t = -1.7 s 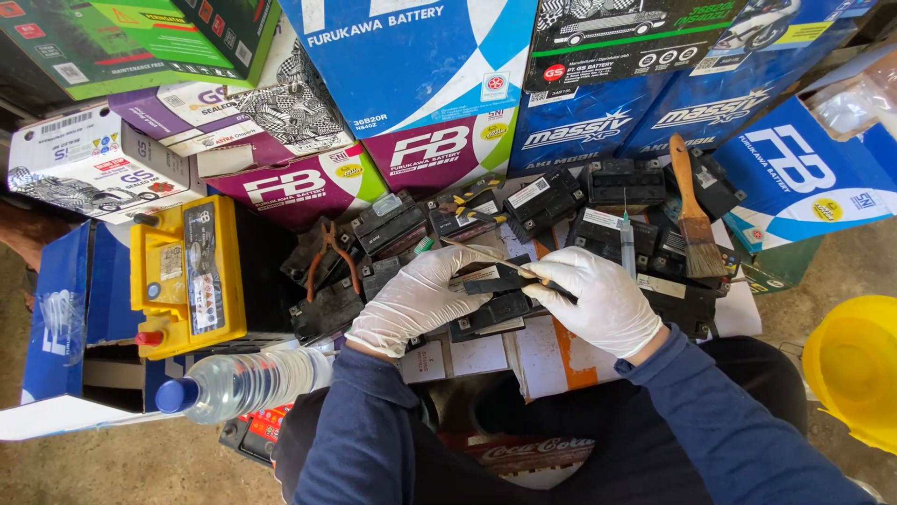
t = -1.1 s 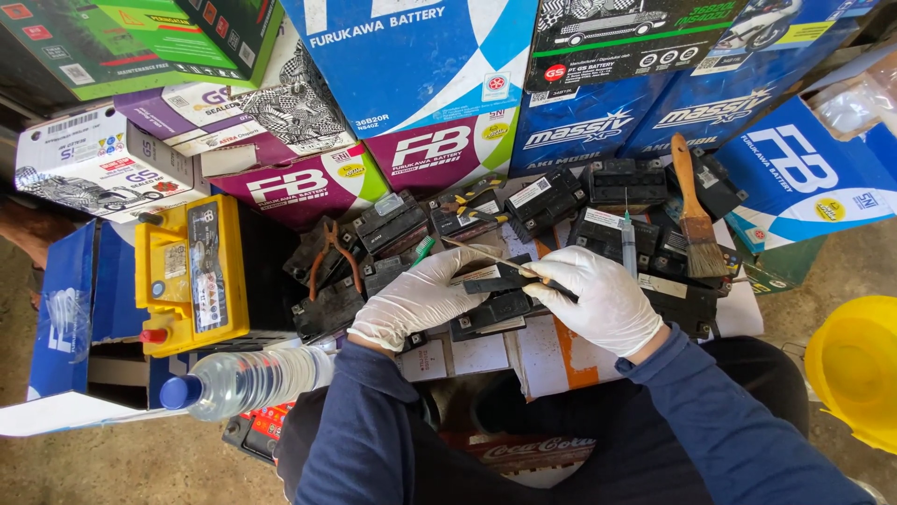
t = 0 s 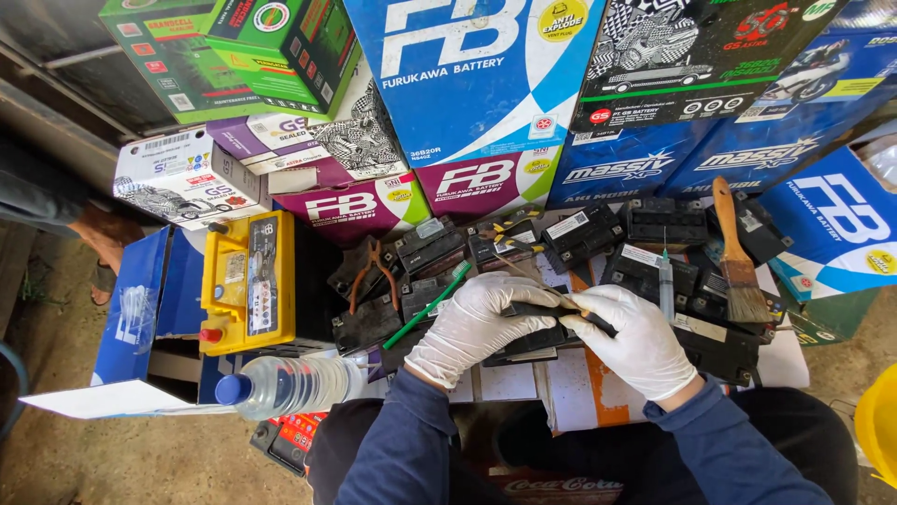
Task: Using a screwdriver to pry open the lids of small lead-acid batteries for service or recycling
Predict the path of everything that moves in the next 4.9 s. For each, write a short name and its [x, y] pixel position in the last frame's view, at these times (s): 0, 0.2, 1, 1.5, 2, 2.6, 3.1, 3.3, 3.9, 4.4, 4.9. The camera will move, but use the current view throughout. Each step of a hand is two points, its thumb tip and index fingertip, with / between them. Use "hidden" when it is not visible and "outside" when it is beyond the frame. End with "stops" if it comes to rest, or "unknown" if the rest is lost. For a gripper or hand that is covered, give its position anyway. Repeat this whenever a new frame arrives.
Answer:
black-handled screwdriver: [555, 293] [555, 295] [541, 289] [544, 288] [544, 283] [553, 283] [555, 284] [555, 286] [553, 287] [633, 357] [629, 377]
black battery lid strip: [537, 310] [540, 308] [541, 307] [538, 322] [539, 322] [550, 324] [548, 310] [546, 310] [548, 306] [535, 318] [538, 320]
left hand: [562, 326]/[565, 305] [560, 318]/[564, 306] [561, 318]/[557, 299] [566, 353]/[537, 294] [561, 355]/[541, 294] [557, 354]/[558, 297] [556, 351]/[566, 312] [554, 351]/[562, 314] [561, 338]/[561, 325] [563, 332]/[559, 311] [562, 331]/[559, 315]
right hand: [569, 320]/[569, 297] [561, 323]/[566, 297] [558, 315]/[568, 303] [556, 309]/[564, 299] [555, 308]/[564, 300] [559, 302]/[572, 299] [561, 300]/[573, 300] [559, 303]/[569, 299] [553, 316]/[561, 301] [642, 381]/[633, 340] [661, 420]/[642, 377]

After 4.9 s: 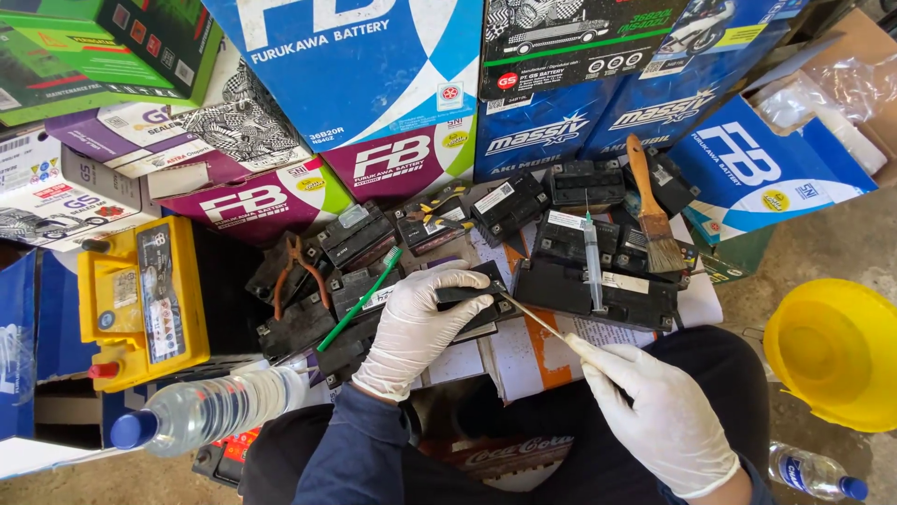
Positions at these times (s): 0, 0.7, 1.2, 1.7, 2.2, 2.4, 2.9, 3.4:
black-handled screwdriver: [558, 335] [538, 345] [548, 344] [536, 340] [536, 339] [542, 337] [536, 336] [529, 334]
black battery lid strip: [465, 293] [466, 293] [470, 289] [469, 289] [473, 280] stops
right hand: [590, 371]/[569, 334] [555, 394]/[546, 343] [568, 396]/[554, 343] [553, 384]/[543, 334] [558, 388]/[544, 339] [569, 389]/[553, 337] [557, 380]/[545, 333] [549, 377]/[536, 329]

